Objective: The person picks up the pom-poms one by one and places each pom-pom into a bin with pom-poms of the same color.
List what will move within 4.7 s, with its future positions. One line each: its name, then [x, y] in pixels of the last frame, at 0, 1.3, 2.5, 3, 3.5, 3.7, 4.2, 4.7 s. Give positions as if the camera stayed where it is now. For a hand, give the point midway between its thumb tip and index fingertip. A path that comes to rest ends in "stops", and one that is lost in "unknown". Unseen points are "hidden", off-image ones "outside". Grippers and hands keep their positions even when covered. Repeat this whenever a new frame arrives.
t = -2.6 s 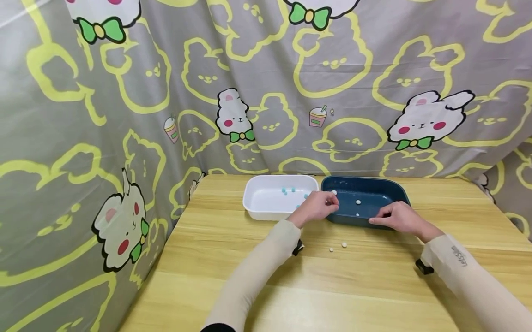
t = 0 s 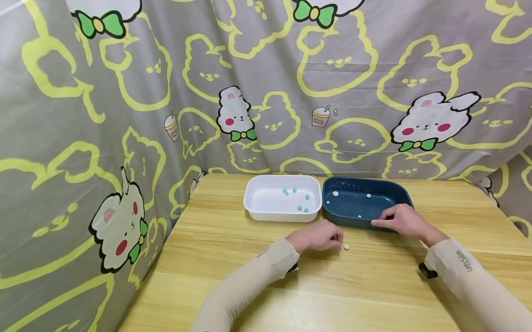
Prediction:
small white pom-pom: [339, 247] hidden [347, 226] [348, 221] [344, 209] [342, 207] hidden hidden
left hand: [342, 247] [346, 250] [350, 229] [351, 224] [349, 211] [346, 208] [345, 205] [345, 216]

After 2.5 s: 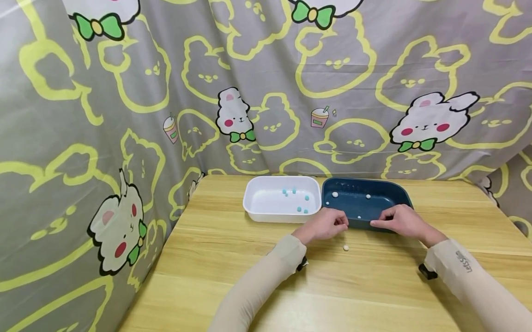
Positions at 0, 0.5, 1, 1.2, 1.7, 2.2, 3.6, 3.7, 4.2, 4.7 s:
small white pom-pom: [347, 227] [347, 222] [344, 210] [342, 208] hidden hidden hidden hidden hidden hidden
left hand: [349, 230] [351, 225] [348, 212] [346, 209] [345, 205] [344, 217] [350, 254] stops

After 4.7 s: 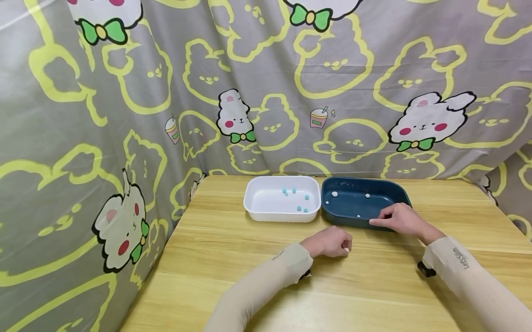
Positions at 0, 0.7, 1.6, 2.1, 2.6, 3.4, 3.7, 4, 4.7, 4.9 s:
white pom-pom: [347, 249] [346, 250] [348, 248] [350, 237] [350, 224] [350, 209] stops
left hand: [350, 255] [349, 255] [351, 252] [353, 242] [355, 229] [354, 213] stops

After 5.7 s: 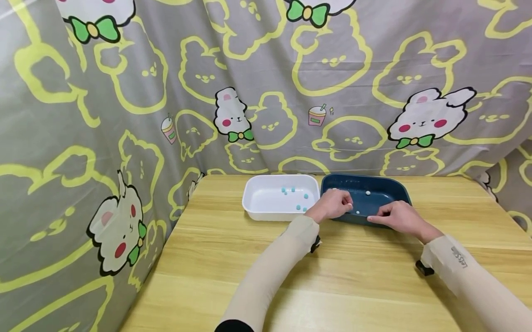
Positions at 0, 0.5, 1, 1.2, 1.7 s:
left hand: [354, 208] [350, 203] [349, 201] [348, 200] [341, 203]

